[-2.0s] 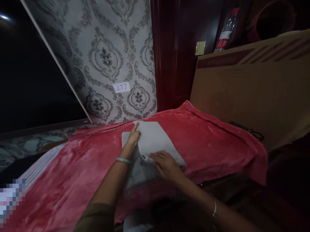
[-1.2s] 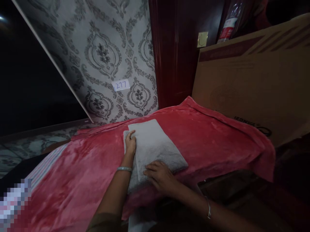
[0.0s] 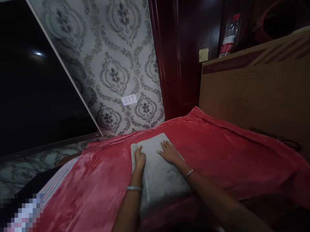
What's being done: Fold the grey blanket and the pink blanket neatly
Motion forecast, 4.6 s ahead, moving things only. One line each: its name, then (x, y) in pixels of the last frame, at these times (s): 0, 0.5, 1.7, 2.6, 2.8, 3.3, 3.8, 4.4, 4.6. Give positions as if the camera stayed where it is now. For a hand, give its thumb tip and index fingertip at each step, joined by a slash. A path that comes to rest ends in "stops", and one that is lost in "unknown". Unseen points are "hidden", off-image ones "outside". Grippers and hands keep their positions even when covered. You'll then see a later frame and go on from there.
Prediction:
left hand: (143, 155)/(142, 146) (143, 154)/(142, 146) (163, 188)/(160, 169) (157, 199)/(163, 189) (157, 201)/(163, 190) (156, 201)/(162, 190) (157, 201)/(162, 190) (155, 198)/(161, 189) (154, 197)/(160, 187)
right hand: (158, 152)/(161, 143) (157, 180)/(154, 166) (167, 170)/(163, 159) (149, 161)/(144, 154) unknown

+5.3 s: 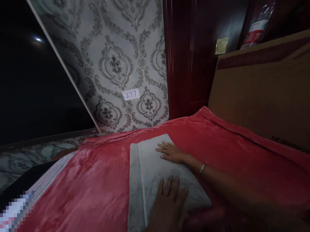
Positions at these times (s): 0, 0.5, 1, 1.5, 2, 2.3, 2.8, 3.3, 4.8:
left hand: (190, 215)/(189, 190) (190, 216)/(189, 192) (183, 212)/(185, 203) (160, 165)/(161, 156) (153, 150)/(152, 144) (152, 150)/(151, 143) (179, 160)/(179, 151) (172, 147)/(171, 139) (147, 158)/(149, 150)
right hand: (160, 157)/(155, 149) (159, 142)/(157, 136) (157, 167)/(152, 159) (154, 218)/(141, 198) (154, 216)/(141, 196) (154, 213)/(142, 195) (158, 214)/(147, 191) (162, 216)/(149, 192) (147, 231)/(134, 210)

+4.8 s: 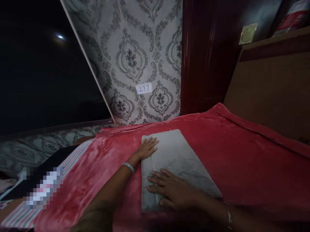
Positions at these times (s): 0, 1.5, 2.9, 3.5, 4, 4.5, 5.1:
left hand: (157, 149)/(159, 142) (173, 199)/(181, 181) (152, 177)/(159, 173) (156, 147)/(155, 140) (152, 138)/(152, 134) (147, 148)/(147, 141) (147, 188)/(160, 180)
right hand: (159, 207)/(147, 189) (171, 151)/(167, 144) (163, 184)/(155, 170) (163, 202)/(150, 187) (162, 200)/(150, 185) (168, 187)/(159, 178) (208, 174)/(199, 159)

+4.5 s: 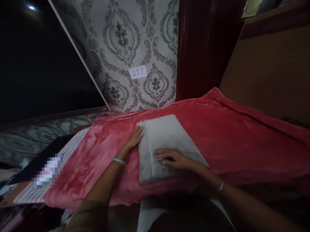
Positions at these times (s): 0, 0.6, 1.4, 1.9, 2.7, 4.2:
left hand: (142, 133)/(142, 127) (143, 166)/(154, 159) (147, 171)/(154, 161) (147, 174)/(153, 162) (148, 173)/(155, 162) (139, 126)/(145, 127)
right hand: (161, 164)/(153, 157) (197, 151)/(191, 140) (190, 154)/(186, 141) (190, 156)/(186, 141) (190, 156)/(186, 142) (185, 124)/(181, 128)

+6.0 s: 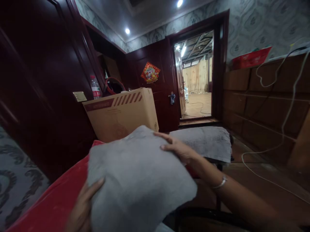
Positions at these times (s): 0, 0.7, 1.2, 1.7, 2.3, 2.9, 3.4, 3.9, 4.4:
grey blanket: (138, 177) (201, 141) (201, 141) (195, 144) (195, 144) (195, 144) hidden hidden hidden
left hand: (114, 171)/(111, 164) (175, 125)/(167, 121) (173, 124)/(170, 119) (192, 141)/(185, 123) (178, 150)/(177, 134) outside outside outside unknown
right hand: (161, 150)/(154, 134) (216, 121)/(212, 117) (217, 120)/(214, 117) (198, 136)/(194, 122) (198, 137)/(195, 124) (158, 168)/(149, 161) outside/(78, 225) outside/(84, 227) outside/(85, 227)

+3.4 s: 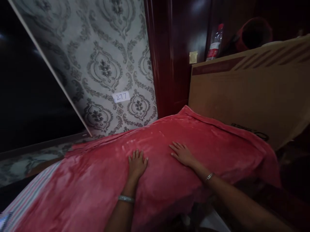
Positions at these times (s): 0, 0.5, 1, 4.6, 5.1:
left hand: (146, 159)/(142, 152) (146, 159)/(142, 153) (118, 174)/(114, 168) unknown
right hand: (171, 152)/(169, 144) (172, 154)/(170, 148) (173, 154)/(171, 148) (195, 135)/(194, 132) (215, 125)/(214, 121)

